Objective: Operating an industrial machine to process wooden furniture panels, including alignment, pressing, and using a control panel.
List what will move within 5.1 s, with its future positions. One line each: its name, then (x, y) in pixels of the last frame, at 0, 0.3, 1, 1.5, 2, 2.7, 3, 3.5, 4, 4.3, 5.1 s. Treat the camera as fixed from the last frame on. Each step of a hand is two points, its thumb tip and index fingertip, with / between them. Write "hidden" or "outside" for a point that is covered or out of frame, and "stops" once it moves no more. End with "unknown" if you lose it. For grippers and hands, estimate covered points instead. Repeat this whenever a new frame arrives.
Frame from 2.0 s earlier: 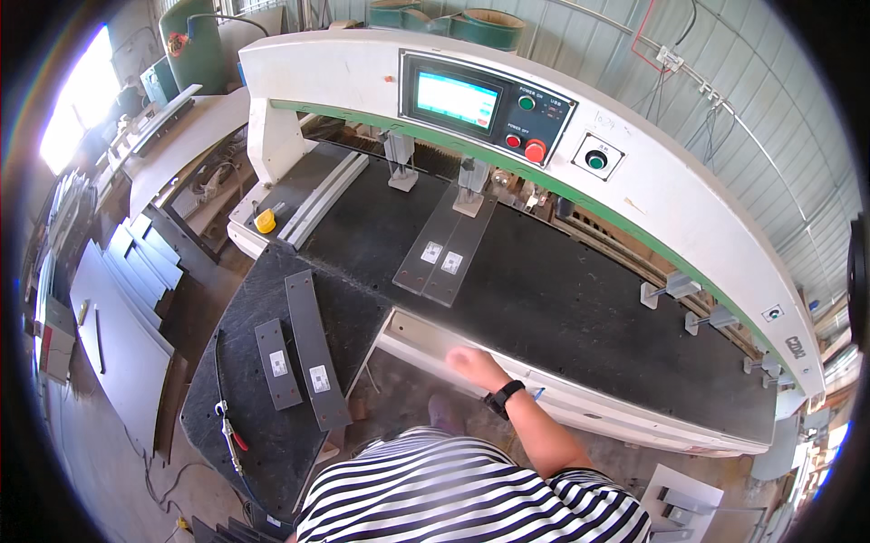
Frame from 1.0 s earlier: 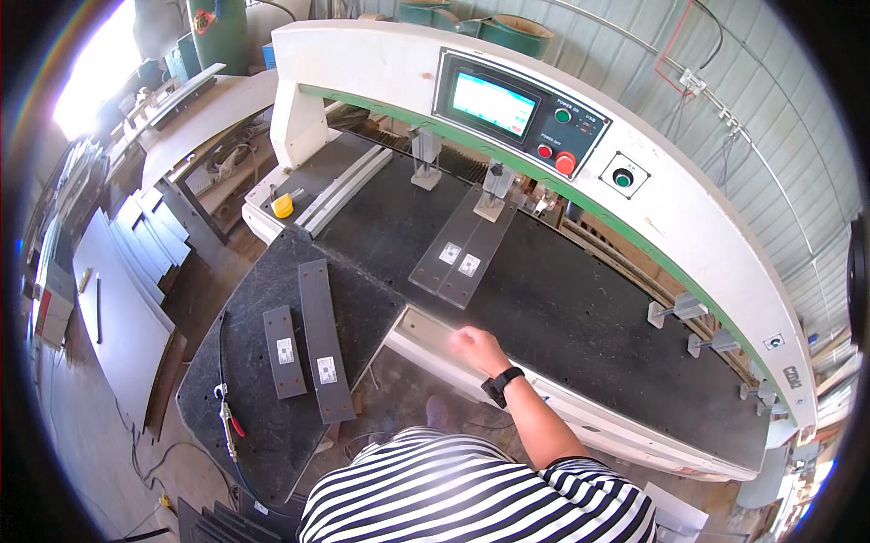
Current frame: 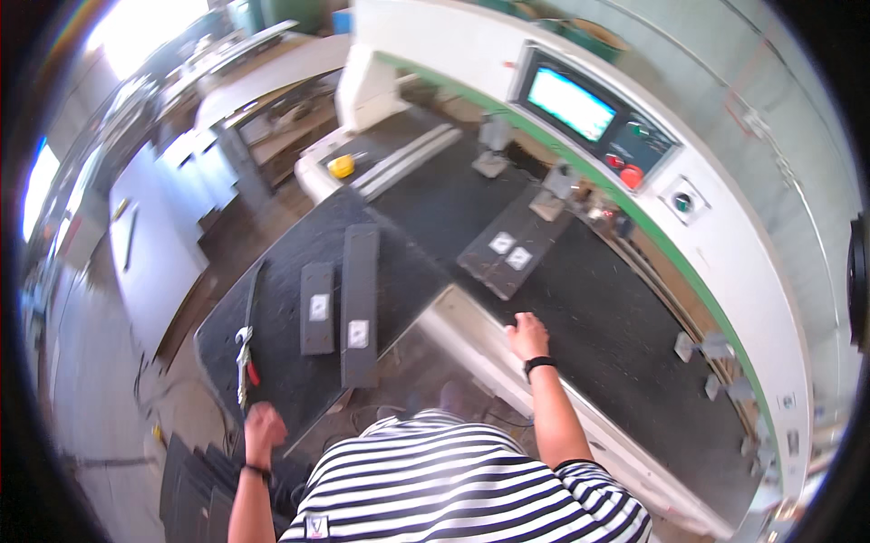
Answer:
air blow gun with red trigger: (245, 357) (257, 350) (305, 382) (271, 354) (298, 364) (305, 371) (268, 373) (243, 372) stops
dark grey labelled panel: (504, 235) (504, 235) (504, 235) (504, 235) (504, 235) (504, 235) (504, 235) (504, 235) (516, 237) (527, 249) (594, 323)
dark grey labelled panel: (530, 250) (530, 250) (530, 250) (530, 250) (530, 250) (530, 250) (530, 250) (530, 250) (544, 249) (554, 259) (613, 338)
long dark grey panel: (359, 305) (359, 305) (359, 305) (359, 305) (359, 305) (359, 305) (359, 305) (359, 305) (382, 300) (414, 290) (532, 267)
short dark grey panel: (318, 308) (318, 308) (318, 308) (318, 308) (318, 308) (318, 308) (318, 308) (318, 308) (351, 277) (391, 262) (522, 231)
left hand: (274, 413)/(275, 411) (280, 361)/(245, 361) (297, 402)/(289, 382) (267, 379)/(255, 361) (291, 387)/(283, 365) (295, 394)/(288, 371) (271, 397)/(260, 382) (324, 351)/(288, 329) (396, 312)/(342, 285) (422, 311)/(380, 267) (529, 283)/(512, 233)
right hand: (511, 326)/(520, 316) (509, 319)/(522, 289) (487, 296)/(497, 276) (487, 298)/(497, 277) (487, 300)/(495, 276) (486, 296)/(492, 273) (484, 288)/(496, 269) (492, 287)/(499, 266) (482, 279)/(496, 268) (499, 297)/(512, 288) (553, 388)/(568, 381)

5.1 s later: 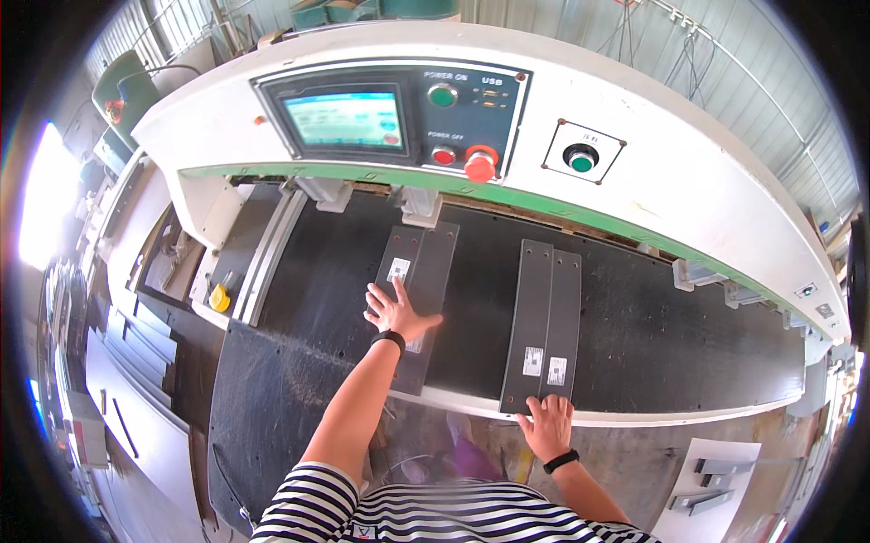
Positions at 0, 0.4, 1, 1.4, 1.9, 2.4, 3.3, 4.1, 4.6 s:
dark grey labelled panel: (530, 326) (526, 327) (530, 325) (527, 330) (527, 330) (527, 330) (519, 315) (492, 432) (655, 409)
dark grey labelled panel: (561, 330) (559, 334) (563, 333) (562, 340) (562, 340) (558, 331) (530, 309) (495, 416) (649, 397)
long dark grey panel: (427, 307) (425, 281) (427, 279) (424, 286) stops
short dark grey panel: (397, 271) (402, 239) stops
left hand: (438, 318)/(392, 274) (441, 278)/(398, 237) (437, 273)/(394, 233) (373, 377)/(357, 342) (279, 497)/(260, 487) (271, 513)/(247, 517) (274, 514)/(255, 514) (478, 437)/(495, 436) (652, 423)/(643, 409)
right hand: (519, 414)/(532, 401) (515, 420)/(529, 404) (524, 415)/(536, 398) (611, 214)/(631, 184) (584, 152)/(588, 141) (549, 366)/(566, 345) (502, 371)/(542, 346) (493, 487)/(519, 443) (617, 476)/(601, 471)

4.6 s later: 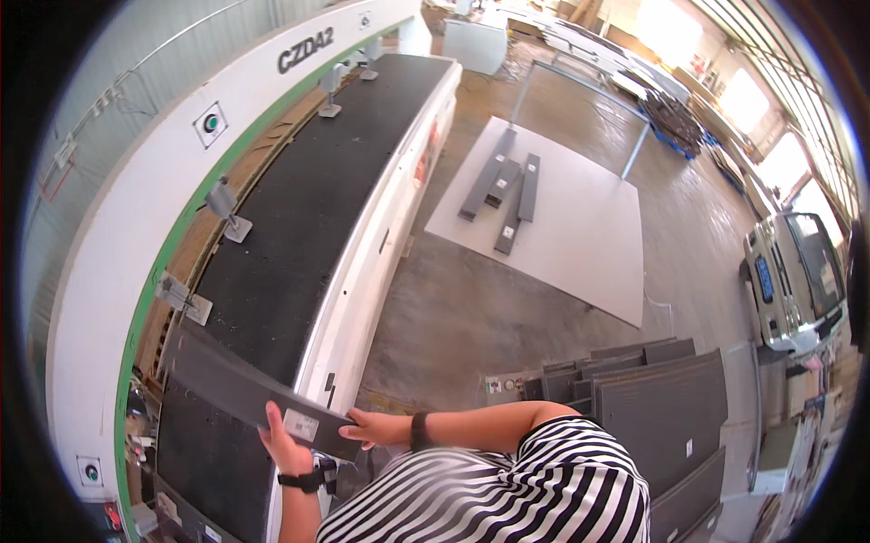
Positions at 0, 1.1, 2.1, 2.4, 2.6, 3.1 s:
dark grey labelled panel: (252, 402) (470, 204) hidden hidden hidden hidden
dark grey labelled panel: (254, 392) (470, 206) hidden hidden hidden hidden
left hand: (268, 404)/(270, 394) (302, 379)/(264, 358) (340, 410)/(311, 404) (376, 525)/(363, 527) outside outside
right hand: (341, 427)/(347, 428) (467, 226)/(465, 230) (420, 350)/(421, 356) (356, 411)/(357, 413) (318, 462)/(321, 463) (293, 462)/(273, 462)

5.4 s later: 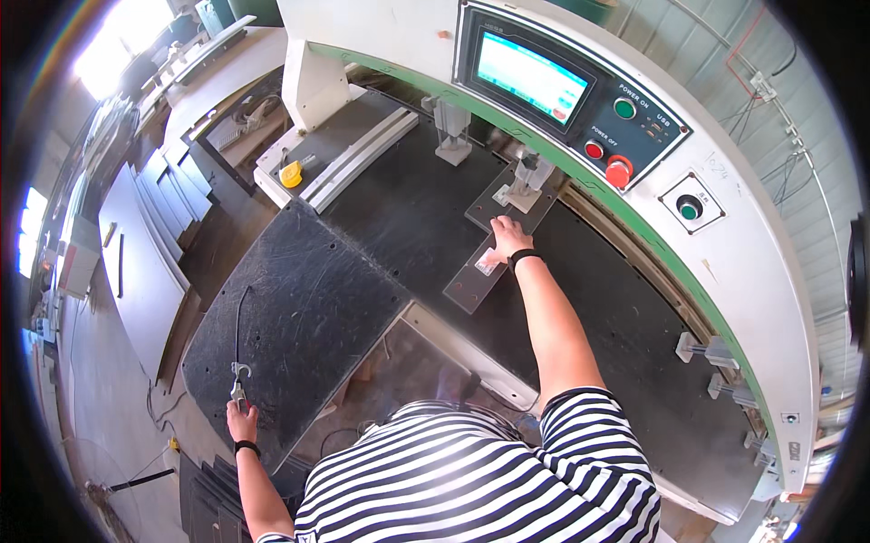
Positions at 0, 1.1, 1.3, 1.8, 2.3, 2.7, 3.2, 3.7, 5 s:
long dark grey panel: (500, 248) (518, 279) (502, 280) (439, 267) (435, 270) (454, 244) (453, 239) (481, 223) (474, 225)
short dark grey panel: (498, 198) (530, 231) (548, 280) (481, 275) (482, 237) (497, 232) (489, 233) (518, 220) (525, 221)
left hand: (255, 402)/(240, 392) (327, 398)/(320, 379) (323, 387)/(318, 368) (317, 373)/(314, 356) (347, 361)/(347, 345) (340, 366)/(341, 353) (441, 319)/(426, 265) (445, 284)/(453, 232) (271, 371)/(235, 354)
right hand: (492, 262)/(500, 219) (522, 292)/(518, 247) (477, 286)/(515, 264) (475, 282)/(500, 252) (414, 275)/(425, 243) (425, 250)/(441, 223) (468, 278)/(486, 246) (496, 250)/(519, 226) (634, 245)/(647, 243)

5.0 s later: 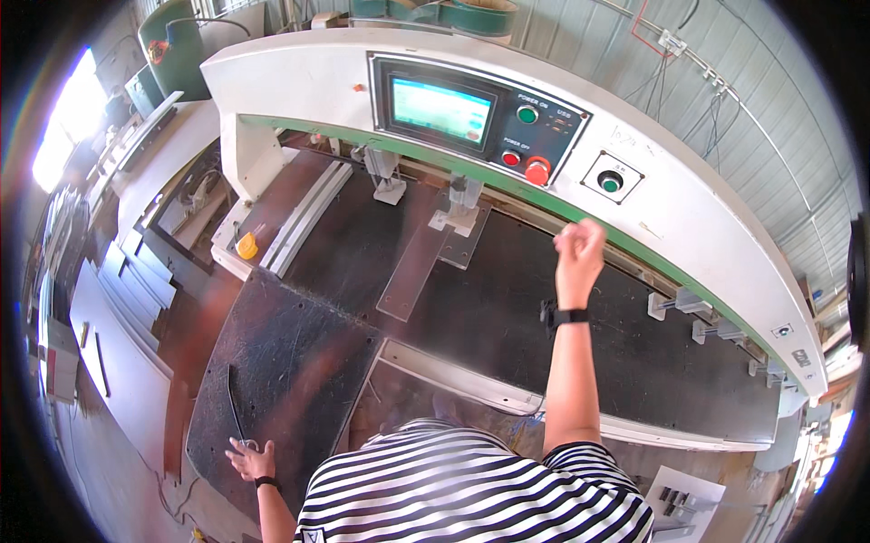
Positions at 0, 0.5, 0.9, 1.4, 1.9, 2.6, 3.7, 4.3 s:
air blow gun with red trigger: (247, 452) (262, 466) (300, 445) (335, 422) (295, 448) (297, 442) stops
left hand: (268, 444)/(229, 436) (274, 465)/(262, 457) (320, 447)/(302, 424) (335, 443)/(317, 430) (293, 465)/(283, 461) (299, 460)/(288, 456) (304, 448)/(293, 444) (305, 449)/(294, 445)
right hand: (564, 228)/(576, 222) (480, 330)/(489, 312) (418, 364)/(416, 354) (355, 369)/(339, 388) (428, 349)/(427, 341) (415, 341)/(404, 307) stops

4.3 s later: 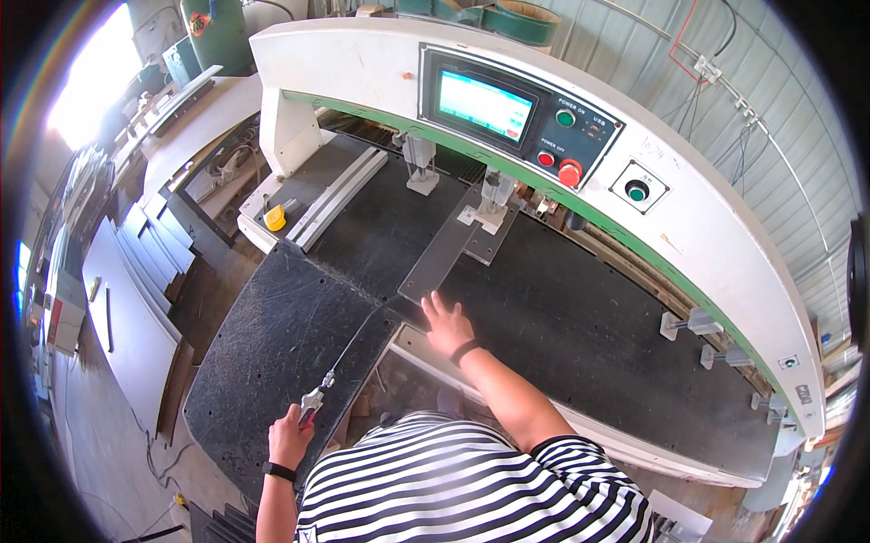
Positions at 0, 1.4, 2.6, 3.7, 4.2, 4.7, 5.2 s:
air blow gun with red trigger: (313, 400) (311, 399) (310, 397) (237, 414) stops
long dark grey panel: (443, 246) (443, 246) (443, 246) (443, 246) (443, 246) (444, 294) (440, 320)
short dark grey panel: (489, 235) (489, 235) (489, 235) (489, 235) (489, 235) (504, 296) (501, 341)
left hand: (308, 422)/(297, 417) (310, 422)/(298, 415) (311, 421)/(300, 414) (254, 419)/(233, 410) (408, 326)/(393, 296) (411, 376)/(389, 329) (423, 393)/(404, 345)
right hand: (433, 331)/(427, 296) (424, 327)/(427, 296) (424, 321)/(426, 295) (451, 296)/(458, 268) (481, 277)/(489, 251) (497, 328)/(512, 318) (491, 356)/(498, 327)

